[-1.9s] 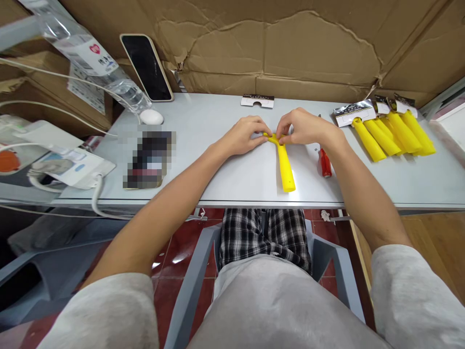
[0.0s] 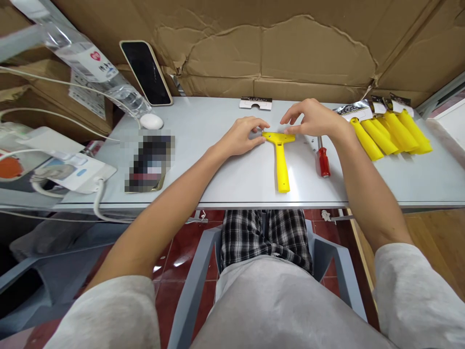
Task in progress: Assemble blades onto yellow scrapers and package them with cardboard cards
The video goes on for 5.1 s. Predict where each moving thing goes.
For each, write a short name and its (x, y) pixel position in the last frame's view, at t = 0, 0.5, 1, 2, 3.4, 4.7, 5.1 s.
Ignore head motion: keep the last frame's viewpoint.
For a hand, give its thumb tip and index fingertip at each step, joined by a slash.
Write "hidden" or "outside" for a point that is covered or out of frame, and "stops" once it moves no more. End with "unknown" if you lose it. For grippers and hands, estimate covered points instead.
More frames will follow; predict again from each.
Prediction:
yellow scraper: (280, 160) (280, 160) (280, 160) (280, 160) (279, 150) (282, 147) (283, 145)
left hand: (263, 140)/(268, 130) (261, 151)/(265, 140) (253, 172)/(251, 159) (253, 173)/(249, 157) (275, 159)/(268, 142) (276, 153)/(277, 139) (277, 151)/(275, 142)
right hand: (279, 132)/(281, 127) (300, 168)/(291, 159) (300, 183)/(295, 165) (296, 177)/(299, 159) (304, 129)/(295, 127) (306, 132)/(297, 131) (306, 133)/(296, 131)

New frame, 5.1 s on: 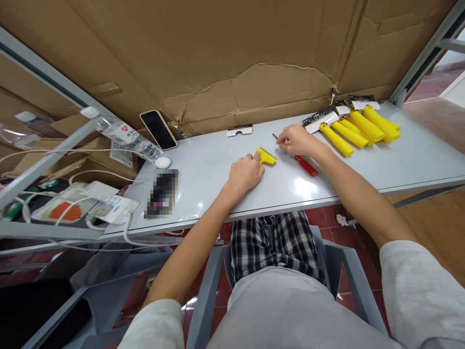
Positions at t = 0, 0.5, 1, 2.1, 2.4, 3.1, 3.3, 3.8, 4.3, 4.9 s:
yellow scraper: (262, 159) (243, 163) stops
left hand: (259, 165)/(258, 157) (252, 155)/(249, 157) (250, 155)/(248, 161) (252, 157)/(250, 161) (252, 157)/(250, 160) (255, 161)/(253, 164) (254, 161)/(252, 161) (254, 159)/(251, 159) (256, 159)/(250, 158) (251, 152)/(251, 155)
right hand: (283, 144)/(276, 144) (285, 153)/(282, 154) (282, 148)/(282, 151) (267, 148)/(268, 149) (268, 147)/(268, 148) (263, 151)/(265, 150) (263, 150)/(265, 150) (265, 152)/(264, 155) (264, 150)/(263, 151) (263, 144)/(264, 146)

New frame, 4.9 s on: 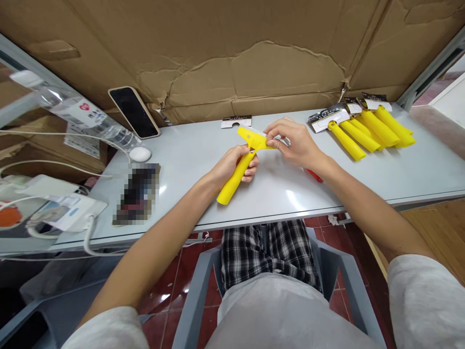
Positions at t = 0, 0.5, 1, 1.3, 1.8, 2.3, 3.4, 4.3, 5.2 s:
red-handled screwdriver: (310, 173) (310, 173) (310, 173) (310, 173) (310, 173) (310, 173) hidden (302, 152) (313, 156)
small metal screw: (267, 142) (264, 144) (265, 144) (265, 142) (264, 144) (265, 140) (263, 142) (256, 136) (257, 137)
left hand: (253, 150)/(251, 153) (253, 147)/(250, 152) (252, 149)/(250, 152) (252, 150)/(250, 151) (253, 152)/(250, 152) (254, 150)/(249, 152) (260, 153)/(248, 156) (253, 146)/(243, 149) (254, 146)/(245, 151)
right hand: (267, 141)/(268, 143) (266, 144)/(265, 144) (267, 149)/(265, 149) (266, 145)/(264, 145) (265, 148)/(264, 148) (264, 134)/(268, 132) (265, 131)/(264, 128) (315, 163)/(314, 157) (332, 163)/(324, 156)

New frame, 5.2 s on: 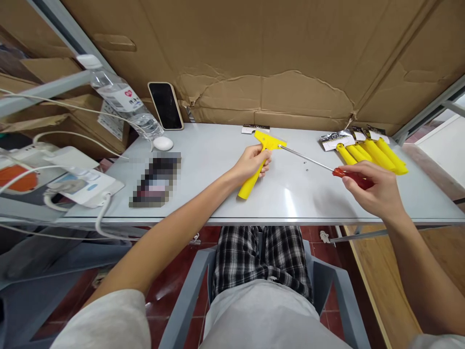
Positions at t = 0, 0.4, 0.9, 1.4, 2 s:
right hand: (342, 178)/(335, 171) (343, 178)/(335, 171) (347, 178)/(337, 170) (352, 177)/(345, 168) (351, 176)/(341, 170)

